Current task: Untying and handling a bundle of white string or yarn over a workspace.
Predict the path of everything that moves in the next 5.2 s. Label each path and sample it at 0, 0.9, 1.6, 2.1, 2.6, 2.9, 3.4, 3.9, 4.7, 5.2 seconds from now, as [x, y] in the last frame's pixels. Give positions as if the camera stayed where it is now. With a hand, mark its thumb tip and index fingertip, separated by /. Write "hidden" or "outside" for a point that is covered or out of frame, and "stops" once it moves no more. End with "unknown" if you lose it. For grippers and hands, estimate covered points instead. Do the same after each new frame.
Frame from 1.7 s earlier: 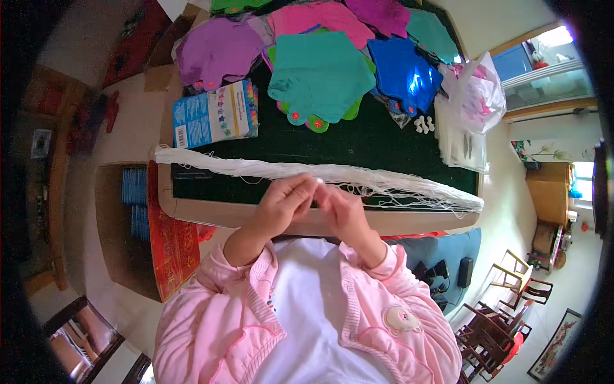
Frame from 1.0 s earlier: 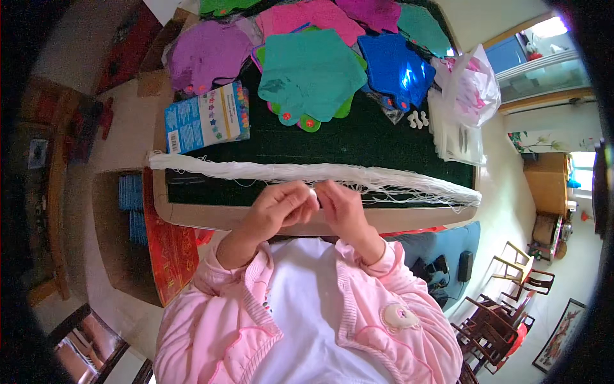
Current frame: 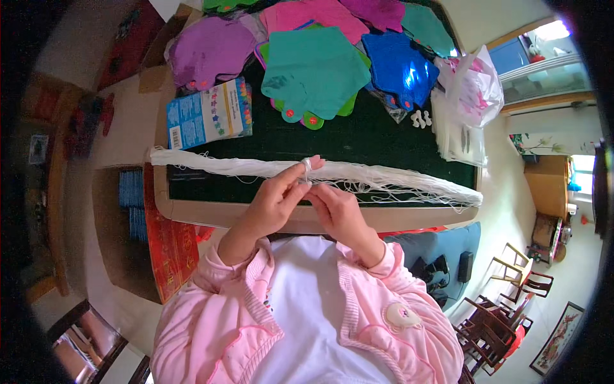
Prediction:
single white string: [307, 166] [311, 185] [309, 180] [317, 189] [311, 201] [313, 205] [304, 174] [313, 181] [314, 192] [317, 176]
left hand: [306, 180]/[315, 178] [310, 194]/[314, 189] [311, 184]/[308, 198] [311, 184]/[310, 196] [300, 169]/[311, 187] [313, 200]/[314, 202] [297, 179]/[296, 174] [305, 186]/[307, 181] [309, 194]/[311, 186] [308, 183]/[307, 180]
right hand: [313, 198]/[312, 192] [325, 188]/[323, 184] [328, 188]/[322, 169] [320, 203]/[323, 189] [325, 216]/[325, 205] [324, 206]/[325, 197] [321, 199]/[318, 193] [317, 207]/[315, 198] [327, 198]/[323, 192] [316, 189]/[317, 191]

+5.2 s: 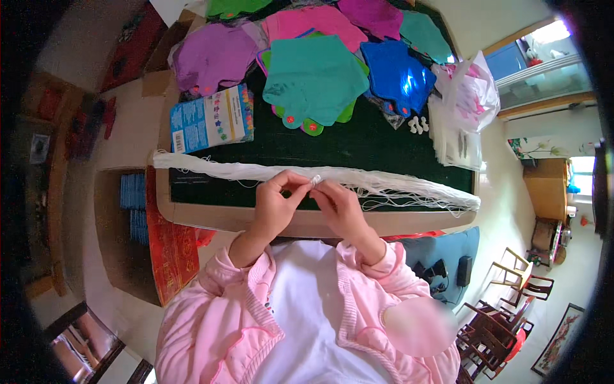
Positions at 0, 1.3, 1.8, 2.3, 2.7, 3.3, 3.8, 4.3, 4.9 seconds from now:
single white string: [316, 180] [416, 121] [412, 125] stops
single white string: hidden hidden hidden [376, 180] [353, 167] [355, 171] [341, 174] [356, 193] [308, 169]
left hand: [308, 187]/[306, 184] [304, 184]/[306, 180] [311, 194]/[320, 188] [313, 194]/[318, 188] [315, 190]/[322, 181] [337, 175]/[340, 165] [299, 187]/[298, 181] [347, 190]/[352, 185] [259, 171]/[260, 163]
right hand: [315, 193]/[316, 195] [411, 128]/[414, 125] [371, 176]/[372, 173] [376, 181]/[379, 180] [375, 173]/[377, 173] [368, 174]/[369, 171] [368, 168]/[373, 163] [337, 215]/[341, 148] [343, 168]/[344, 146]

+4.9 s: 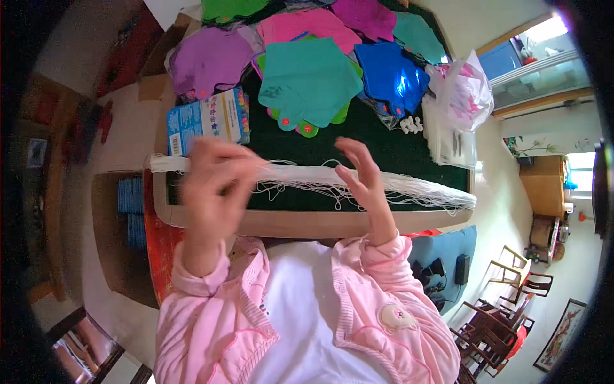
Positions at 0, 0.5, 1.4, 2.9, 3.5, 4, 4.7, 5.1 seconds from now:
single white string: [302, 170] [310, 183] [325, 182] [320, 181] [312, 191] [317, 188] [307, 173] [309, 186]
left hand: [253, 173]/[255, 165] [284, 178]/[285, 159] [320, 184]/[333, 194] [318, 194]/[318, 195] [296, 180]/[301, 206] [313, 191]/[316, 206] [309, 181]/[317, 186] [302, 198]/[301, 212]
right hand: [337, 169]/[338, 148] [334, 188]/[332, 181] [328, 182]/[324, 174] [320, 181]/[325, 186] [337, 164]/[326, 157] [322, 189]/[321, 181] [317, 191]/[315, 186] [324, 178]/[322, 176]

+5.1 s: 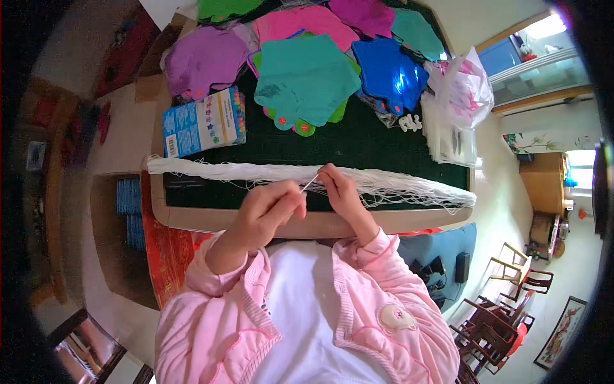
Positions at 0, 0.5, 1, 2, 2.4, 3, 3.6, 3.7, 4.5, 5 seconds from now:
single white string: [307, 186] [314, 179] [309, 186] [311, 184] [302, 192] [298, 167] [304, 185] [304, 186] [305, 182] [308, 198]
left hand: [298, 199]/[298, 214] [307, 181]/[317, 191] [312, 194]/[316, 204] [305, 191]/[318, 188] [299, 197]/[304, 204] [296, 172]/[307, 170] [304, 195]/[302, 187] [303, 197]/[303, 192] [304, 180]/[308, 179] [304, 200]/[309, 194]
right hand: [322, 177]/[320, 176] [317, 183]/[304, 178] [318, 199]/[313, 193] [321, 191]/[317, 190] [319, 181]/[318, 180] [312, 194]/[306, 193] [314, 190]/[313, 185] stops

